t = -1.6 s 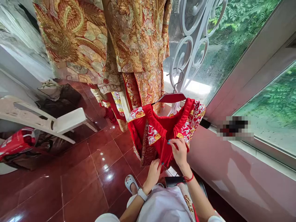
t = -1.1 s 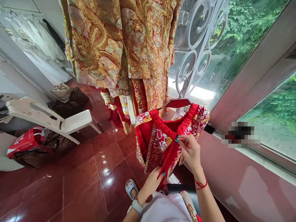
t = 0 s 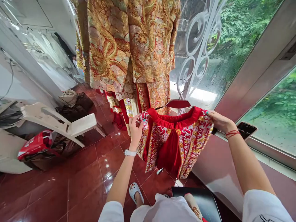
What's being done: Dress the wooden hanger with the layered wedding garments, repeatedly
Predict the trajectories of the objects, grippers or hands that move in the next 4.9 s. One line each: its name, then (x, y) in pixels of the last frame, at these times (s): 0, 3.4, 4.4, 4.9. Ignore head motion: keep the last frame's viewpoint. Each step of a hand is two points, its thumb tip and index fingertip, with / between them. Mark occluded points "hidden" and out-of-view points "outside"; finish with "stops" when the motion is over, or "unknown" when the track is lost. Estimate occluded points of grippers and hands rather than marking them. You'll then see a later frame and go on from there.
red embroidered pleated skirt: (173, 137) (173, 138) (173, 130) (179, 133)
right hand: (203, 114)/(202, 115) (172, 130)/(173, 135) (179, 146)/(173, 141) (168, 141)/(164, 137)

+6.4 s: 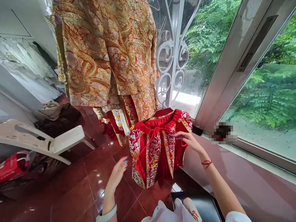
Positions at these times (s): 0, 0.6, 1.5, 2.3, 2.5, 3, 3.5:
red embroidered pleated skirt: (158, 145) (163, 143) (161, 151) stops
left hand: (125, 160)/(125, 158) (159, 139)/(158, 139) (159, 135)/(162, 127) (161, 130)/(163, 131) (155, 131)/(160, 131) (151, 131)/(150, 134) unknown
right hand: (179, 139)/(176, 138) (178, 139)/(176, 143) (171, 124)/(169, 125) (163, 131)/(164, 134) (167, 128)/(167, 131) (174, 125)/(173, 128) (191, 124)/(186, 116)

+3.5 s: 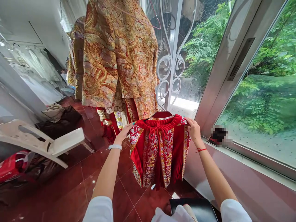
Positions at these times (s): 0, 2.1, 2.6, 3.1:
red embroidered pleated skirt: (160, 148) (157, 136) stops
red and gold embroidered jacket: hidden outside outside (203, 205)

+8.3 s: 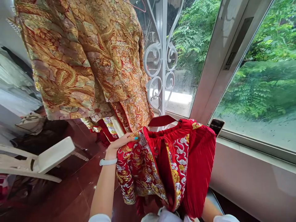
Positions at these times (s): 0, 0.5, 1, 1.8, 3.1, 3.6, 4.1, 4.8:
red and gold embroidered jacket: (143, 166) (144, 163) (144, 158) (157, 154) (158, 144) (158, 144) (161, 148) (160, 147)
dark red wooden hanger: (161, 121) (162, 120) (162, 120) (163, 119) (157, 115) stops
left hand: (138, 138)/(137, 135) (139, 139)/(138, 134) (133, 141)/(141, 128) (143, 135)/(142, 126) (150, 178)/(148, 178) (158, 189)/(156, 188) (161, 203)/(159, 198) (162, 202)/(163, 193)

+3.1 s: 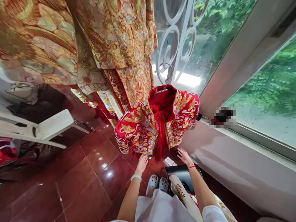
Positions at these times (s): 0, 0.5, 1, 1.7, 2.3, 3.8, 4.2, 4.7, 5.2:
red and gold embroidered jacket: (157, 126) (156, 124) (159, 132) (161, 140) (161, 137) (159, 136) (158, 138) (154, 156) (156, 142)
left hand: (147, 156)/(145, 156) (152, 165)/(151, 164) (155, 177)/(154, 173) (156, 178)/(157, 170) (158, 173)/(156, 163) (160, 173)/(159, 167) (158, 170)/(156, 164) (155, 167)/(152, 162) (115, 120)/(117, 120)
right hand: (178, 149)/(179, 149) (166, 163)/(167, 162) unknown

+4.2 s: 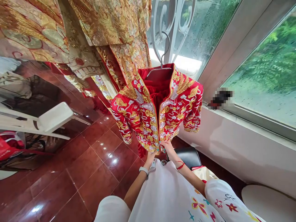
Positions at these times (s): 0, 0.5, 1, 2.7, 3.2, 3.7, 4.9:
red and gold embroidered jacket: (157, 116) (153, 117) (155, 111) (157, 107) stops
light brown wooden hanger: hidden hidden hidden hidden hidden (203, 169) (166, 70)
left hand: (159, 150)/(156, 146) (156, 148)/(153, 144) (114, 105)/(116, 105) (139, 128)/(134, 128) unknown
right hand: (158, 144)/(162, 148) (157, 100)/(157, 108) (195, 92)/(196, 86) (175, 114)/(176, 113) (209, 200)/(205, 197) (211, 180)/(208, 180) outside

